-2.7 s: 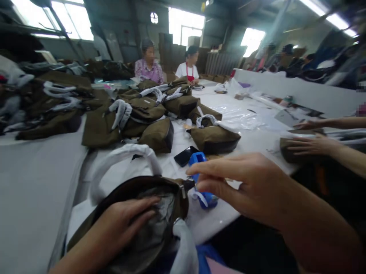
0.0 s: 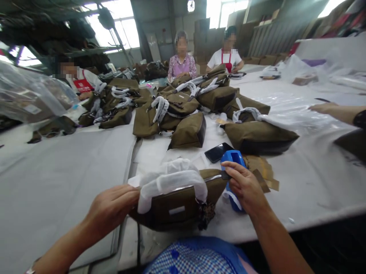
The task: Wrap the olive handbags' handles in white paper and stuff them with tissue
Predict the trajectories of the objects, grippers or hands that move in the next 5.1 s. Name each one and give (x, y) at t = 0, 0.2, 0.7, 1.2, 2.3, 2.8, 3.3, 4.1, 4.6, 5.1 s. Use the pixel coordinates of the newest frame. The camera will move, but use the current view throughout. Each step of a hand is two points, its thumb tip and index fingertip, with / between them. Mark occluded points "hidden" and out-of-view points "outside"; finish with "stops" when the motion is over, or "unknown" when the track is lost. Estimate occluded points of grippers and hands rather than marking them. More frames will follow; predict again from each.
olive handbag with white-wrapped handles: (178, 202) (172, 199) (175, 204) (173, 206) (169, 209) (167, 213) (164, 217) (193, 183) (197, 187) (201, 189)
small white paper strip: hidden hidden hidden hidden hidden hidden hidden (176, 159) (174, 162) (184, 175)
left hand: (135, 197)/(141, 197) (117, 197)/(121, 197) (124, 199)/(119, 191) unknown
right hand: (227, 168)/(223, 166) (222, 165)/(222, 162) (223, 176)/(223, 168) (228, 191)/(233, 174) (205, 218)/(203, 217) (190, 160)/(187, 160) (183, 160)/(187, 160) (181, 172)/(181, 187) (179, 174)/(177, 188) (213, 233)/(192, 193)

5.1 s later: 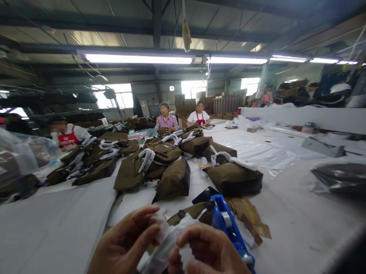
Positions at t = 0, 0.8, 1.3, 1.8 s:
olive handbag with white-wrapped handles: (180, 244) (176, 249) (174, 254) (172, 266)
small white paper strip: (166, 231) (164, 224) (168, 222) (165, 226)
right hand: outside/(172, 249) (164, 226)/(164, 238) (166, 225)/(161, 228) (170, 235)/(162, 237)

